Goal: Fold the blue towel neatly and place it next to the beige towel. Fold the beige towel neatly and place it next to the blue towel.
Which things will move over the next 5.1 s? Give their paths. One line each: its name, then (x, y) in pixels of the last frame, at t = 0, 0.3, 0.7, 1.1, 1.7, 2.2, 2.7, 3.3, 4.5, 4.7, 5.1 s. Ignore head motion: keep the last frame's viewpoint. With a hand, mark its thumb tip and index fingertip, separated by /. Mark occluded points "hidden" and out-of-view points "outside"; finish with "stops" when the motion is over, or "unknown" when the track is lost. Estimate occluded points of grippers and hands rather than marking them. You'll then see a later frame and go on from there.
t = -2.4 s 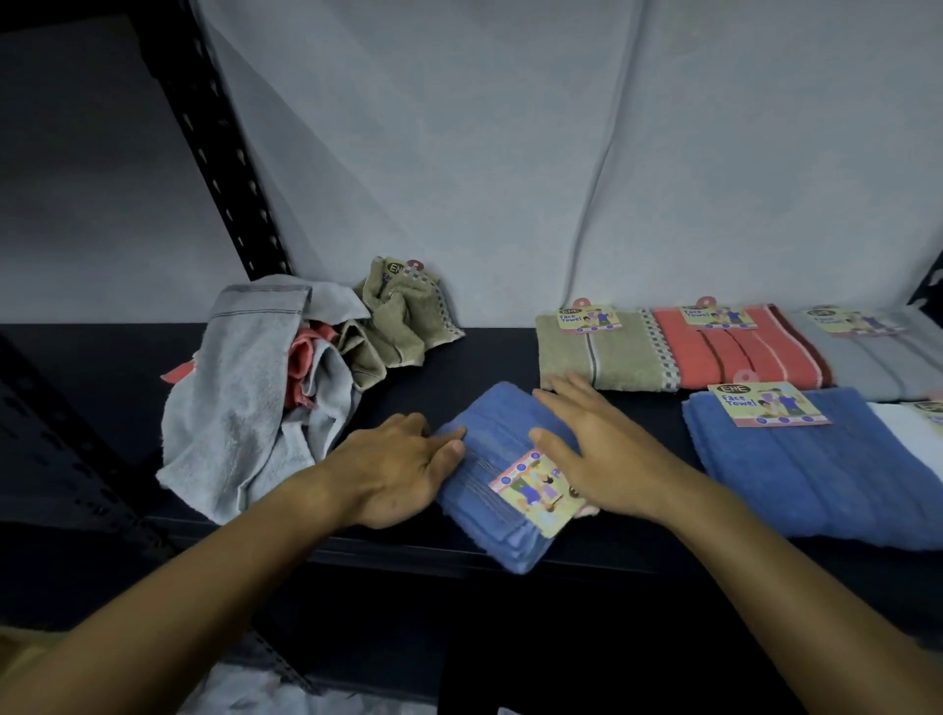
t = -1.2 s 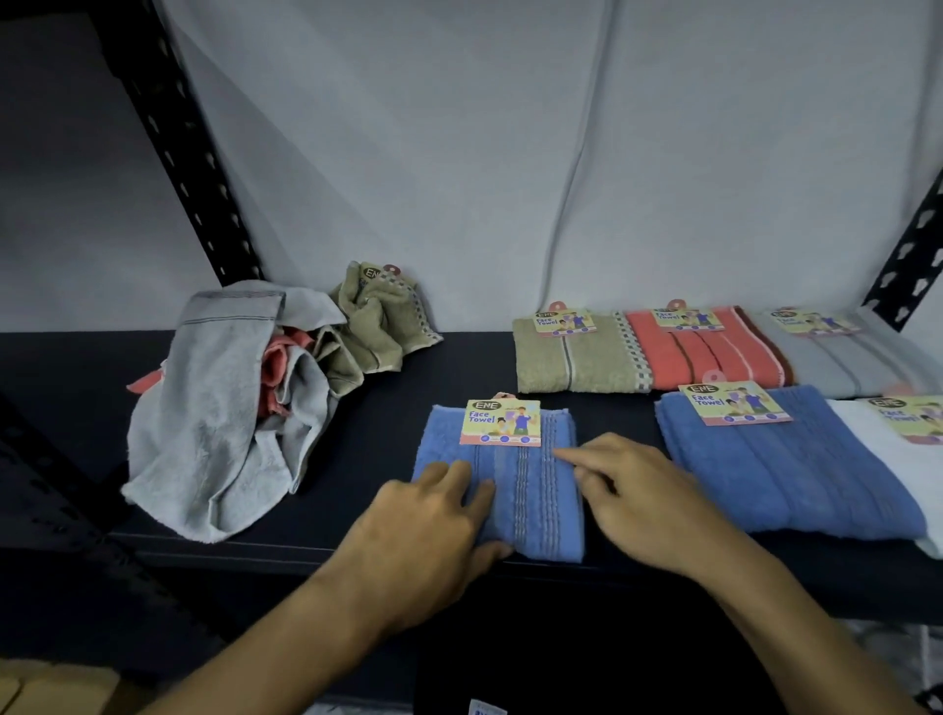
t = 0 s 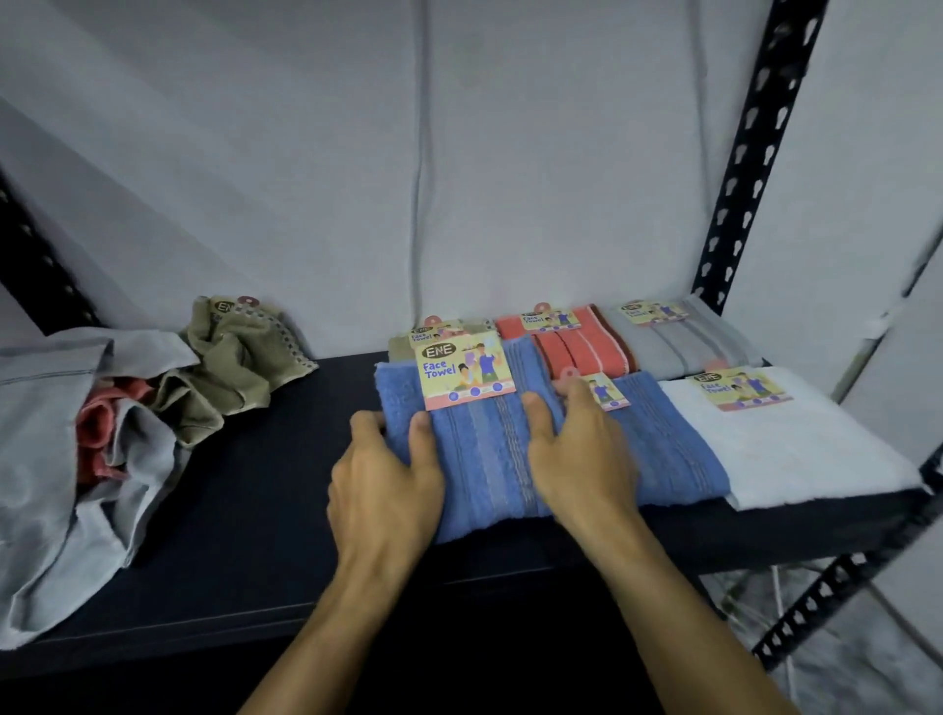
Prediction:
blue striped face towel: (471, 436) (594, 414) (590, 423) (588, 425) (596, 427) (599, 413) stops
beige striped face towel: (233, 361) (233, 361) (233, 361) (233, 361) (233, 361) (233, 361) (233, 361) (233, 361) (236, 364) (232, 334) (205, 267)
left hand: (421, 407)/(397, 425) (554, 377)/(533, 398) (564, 385)/(536, 401) (559, 393)/(529, 404) (582, 400)/(539, 361) (610, 440)/(573, 385) (608, 442)/(571, 384) (301, 467)/(301, 433) (209, 290)/(203, 294) (177, 239)/(176, 245) (105, 123)/(114, 140)
right hand: (531, 386)/(545, 383) (655, 359)/(664, 363) (656, 371)/(664, 371) (657, 381)/(665, 383) (672, 368)/(684, 356) (645, 421)/(624, 376) (639, 425)/(616, 378) (380, 434)/(382, 412) (268, 331)/(267, 315) (268, 311)/(263, 304) (311, 208)/(300, 188)

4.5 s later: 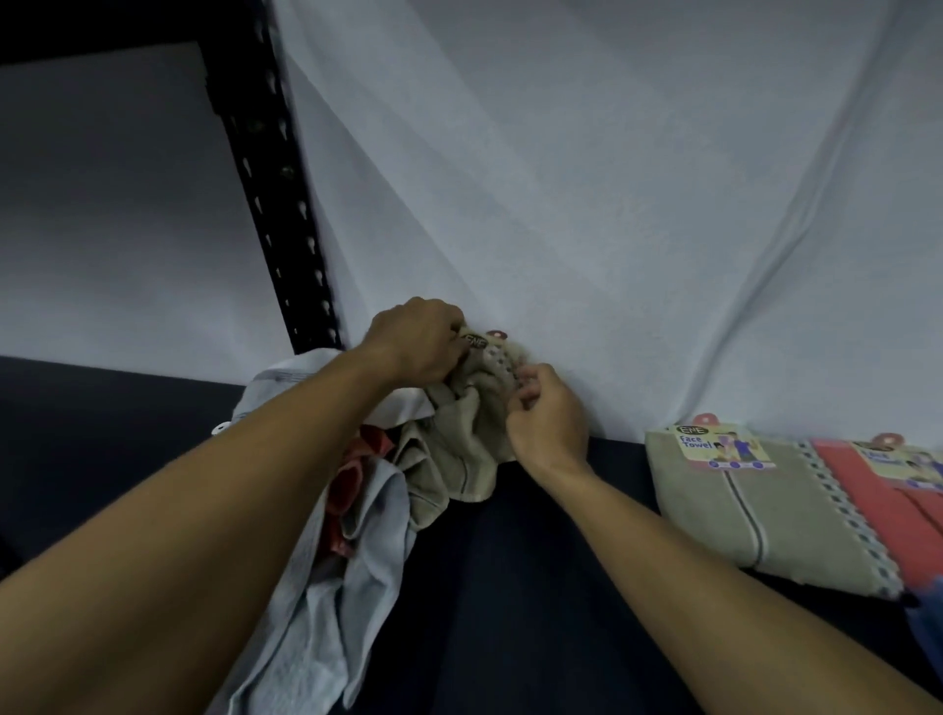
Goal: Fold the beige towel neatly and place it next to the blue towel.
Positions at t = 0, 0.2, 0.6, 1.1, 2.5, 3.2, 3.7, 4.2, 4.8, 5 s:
beige striped face towel: (463, 420) (475, 390) (511, 325) (637, 584) hidden (592, 707) (585, 687) (575, 709) (599, 699) outside
left hand: (464, 336)/(453, 337) (457, 277)/(452, 283) (471, 143)/(469, 164) (562, 171)/(545, 219) unknown
right hand: (512, 394)/(512, 373) (525, 375)/(523, 365) (665, 270)/(651, 242) (531, 302)/(566, 286) unknown

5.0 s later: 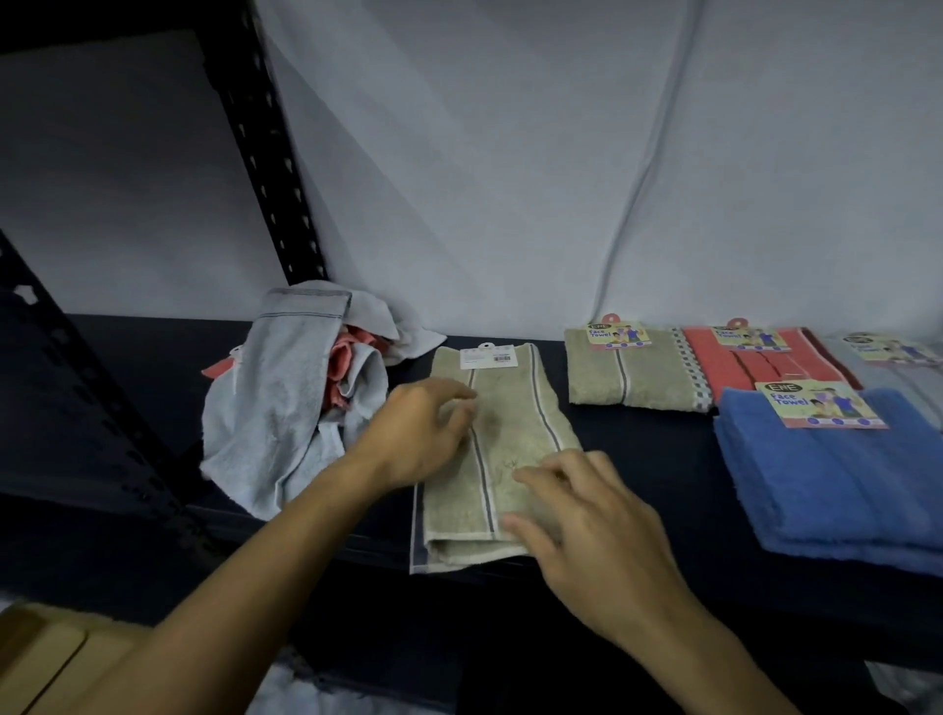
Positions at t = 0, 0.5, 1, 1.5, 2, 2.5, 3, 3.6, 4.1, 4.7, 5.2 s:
beige striped face towel: (492, 454) (496, 451) (534, 447) (517, 441) (534, 455) (534, 457) (533, 441) (530, 457) (515, 463) (499, 451) (513, 445)
left hand: (469, 400)/(475, 390) (444, 497)/(440, 463) (437, 497)/(436, 455) (442, 490)/(439, 447) (410, 468)/(416, 449) (504, 490)/(473, 506) (436, 468)/(411, 449) (429, 491)/(385, 479) (479, 435)/(463, 395) (455, 449)/(440, 410) (422, 477)/(423, 433)
right hand: (501, 513)/(515, 486) (472, 485)/(468, 489) (670, 410)/(664, 431) (481, 514)/(485, 466) (565, 375)/(561, 386) (571, 414)/(578, 436) (628, 354)/(617, 356) (629, 335)/(615, 349) (586, 412)/(569, 418) (540, 419)/(501, 394) (491, 554)/(462, 527)

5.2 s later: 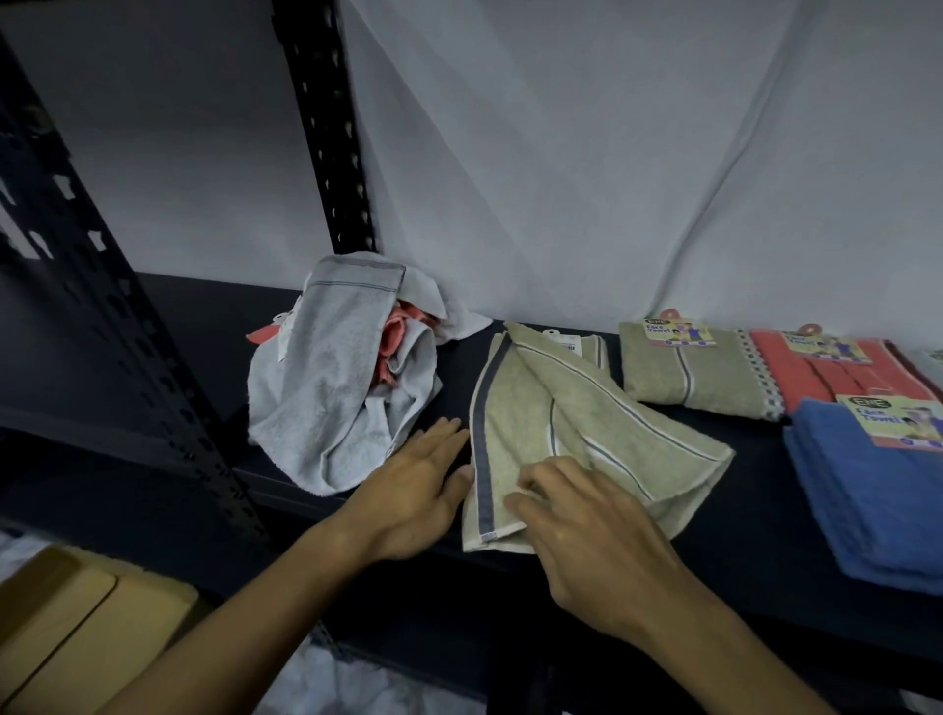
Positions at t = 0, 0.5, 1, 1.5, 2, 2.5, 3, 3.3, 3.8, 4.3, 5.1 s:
beige striped face towel: (578, 438) (564, 446) (576, 441) (571, 440) (574, 441) (574, 442) (581, 439) (594, 444) (602, 444) (594, 448) (591, 446)
left hand: (472, 463)/(472, 416) (483, 461)/(485, 418) (476, 470)/(482, 420) (473, 474)/(479, 423) (468, 473)/(476, 422) (466, 470)/(474, 422) (508, 453)/(506, 406) (531, 464)/(513, 415) (495, 355)/(492, 375) (493, 352)/(475, 355) (482, 351)/(468, 364)
right hand: (543, 549)/(514, 518) (616, 438)/(569, 415) (540, 496)/(516, 481) (526, 485)/(501, 463) (495, 537)/(487, 520) (475, 557)/(477, 527) (532, 484)/(530, 439) (572, 498)/(551, 442) (522, 511)/(501, 469) (529, 513)/(507, 483) (527, 514)/(508, 480)

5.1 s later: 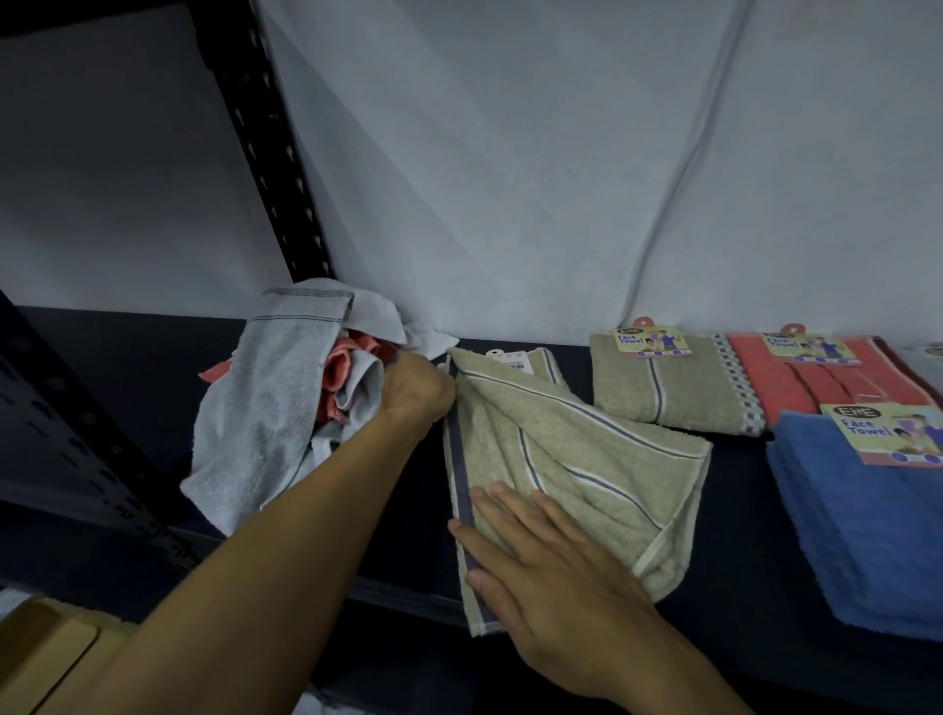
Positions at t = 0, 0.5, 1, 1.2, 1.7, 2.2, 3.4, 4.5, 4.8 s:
left hand: (446, 375)/(433, 389) (457, 360)/(438, 378) (443, 358)/(426, 358) (452, 357)/(433, 359) (480, 455)/(477, 421) (479, 467)/(469, 417) (498, 492)/(499, 461) (491, 636)/(520, 602) (468, 643)/(515, 607)
right hand: (480, 564)/(465, 522) (481, 565)/(464, 526) (480, 563)/(466, 522) (477, 559)/(461, 525) (518, 457)/(519, 439) (537, 446)/(572, 438) (694, 443)/(709, 444) (680, 537)/(715, 455) (694, 462)/(718, 448)

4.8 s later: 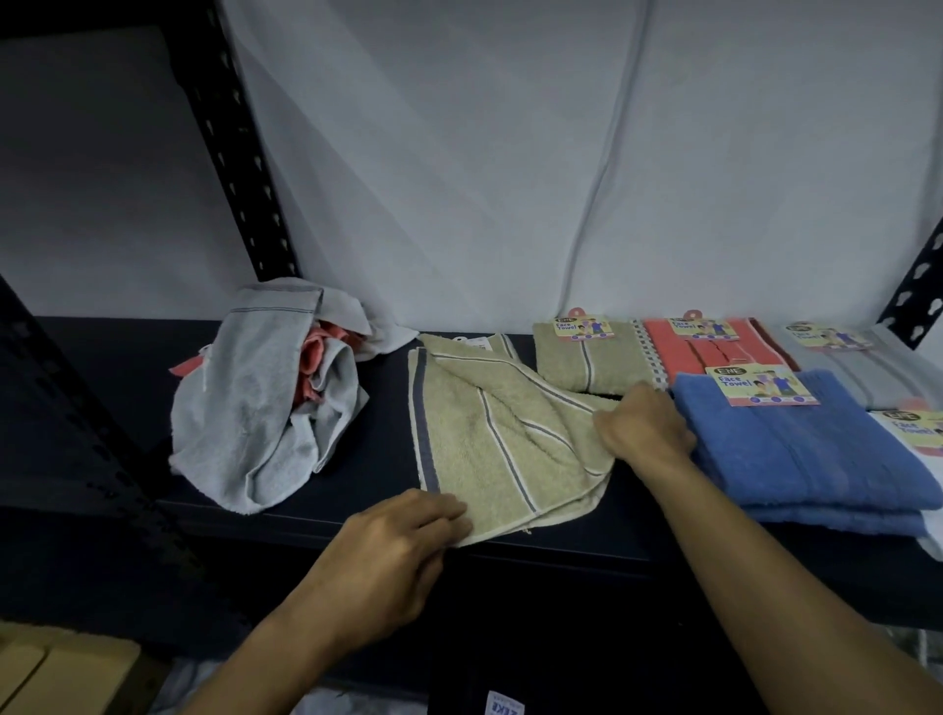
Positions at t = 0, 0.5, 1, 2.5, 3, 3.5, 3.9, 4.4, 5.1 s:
beige striped face towel: (505, 438) (491, 436) (476, 434) (472, 441) (468, 442) (467, 442) (468, 442) (476, 442) (475, 432)
left hand: (436, 565)/(474, 531) (428, 539)/(434, 517) (422, 545)/(420, 530) (405, 432)/(404, 454) (392, 436)/(392, 456) (394, 439)/(395, 454) (395, 422)/(395, 439) (464, 462)/(451, 420) (525, 508)/(524, 491)
right hand: (613, 415)/(632, 406) (541, 365)/(536, 369) (440, 520)/(424, 509) (492, 458)/(484, 437) (486, 492)/(482, 478) (487, 484)/(480, 466) (511, 465)/(500, 450) (546, 499)/(515, 471) (572, 515)/(572, 514)

